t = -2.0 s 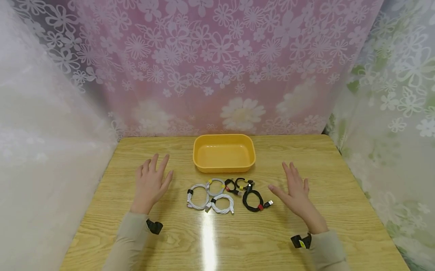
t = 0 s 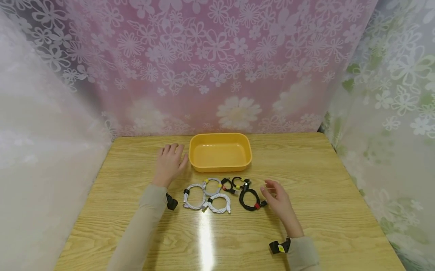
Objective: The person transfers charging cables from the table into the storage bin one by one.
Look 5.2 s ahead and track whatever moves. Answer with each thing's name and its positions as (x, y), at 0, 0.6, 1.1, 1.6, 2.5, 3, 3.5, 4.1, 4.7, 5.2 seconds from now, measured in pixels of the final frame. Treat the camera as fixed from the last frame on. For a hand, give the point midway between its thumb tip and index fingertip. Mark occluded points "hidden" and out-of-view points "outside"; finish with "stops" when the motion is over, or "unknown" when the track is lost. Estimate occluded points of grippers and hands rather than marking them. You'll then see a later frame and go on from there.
large black coiled cable with red tie: (250, 199) (250, 199) (250, 199) (250, 199) (250, 200) (250, 200) (249, 199) (246, 196) (244, 189) (242, 183)
right hand: (268, 183) (264, 186) (260, 190) (259, 192) (259, 193) (260, 193) (260, 192) (258, 189) (255, 183) (253, 178)

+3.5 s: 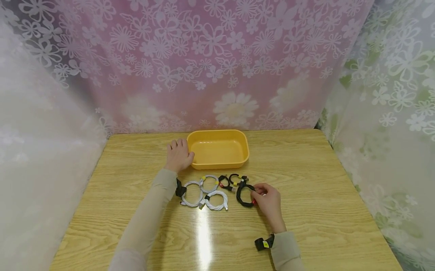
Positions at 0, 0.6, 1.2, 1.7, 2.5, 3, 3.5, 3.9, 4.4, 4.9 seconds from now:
large black coiled cable with red tie: (246, 196) (244, 192) (241, 186) (240, 180) (235, 169) (231, 160) (227, 155) (223, 150) (219, 149) (214, 148)
right hand: (257, 189) (255, 186) (253, 180) (251, 174) (245, 163) (241, 155) (238, 150) (234, 146) (229, 144) (224, 144)

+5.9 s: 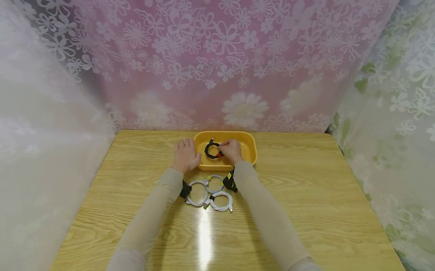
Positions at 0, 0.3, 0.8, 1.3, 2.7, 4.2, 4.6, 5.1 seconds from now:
right hand: (223, 147) (222, 147) (222, 146) (222, 146) (229, 141) (241, 159) (240, 167) (238, 181)

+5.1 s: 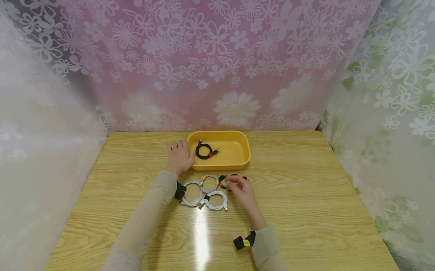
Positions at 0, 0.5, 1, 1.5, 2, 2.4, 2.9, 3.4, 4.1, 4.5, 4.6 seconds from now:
white coiled cable with black tie: (216, 200) (216, 200) (216, 200) (216, 201) (216, 201) (216, 201) (215, 201) (215, 199) (215, 193) (217, 188) (217, 186)
right hand: (232, 180) (228, 190) (226, 194) (227, 194) (227, 193) (226, 194) (226, 194) (226, 193) (227, 186) (228, 182) (228, 180)

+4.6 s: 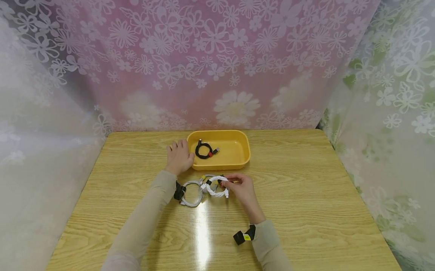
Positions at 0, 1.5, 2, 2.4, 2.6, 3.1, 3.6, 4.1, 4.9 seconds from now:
white coiled cable with black tie: (217, 186) (223, 158) (222, 153) (218, 153) (217, 155) (212, 157) (210, 160) stops
right hand: (228, 180) (233, 151) (231, 147) (227, 147) (225, 148) (221, 151) (218, 155) (218, 154) (223, 144)

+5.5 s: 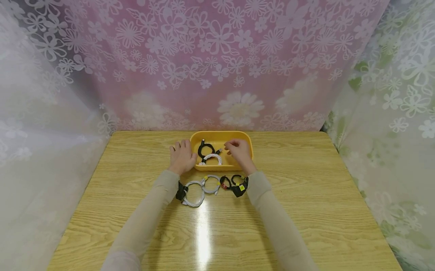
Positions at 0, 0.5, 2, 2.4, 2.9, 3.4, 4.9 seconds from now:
right hand: (230, 144) (234, 147) (247, 172) (252, 171) (251, 171) (245, 176) (248, 177)

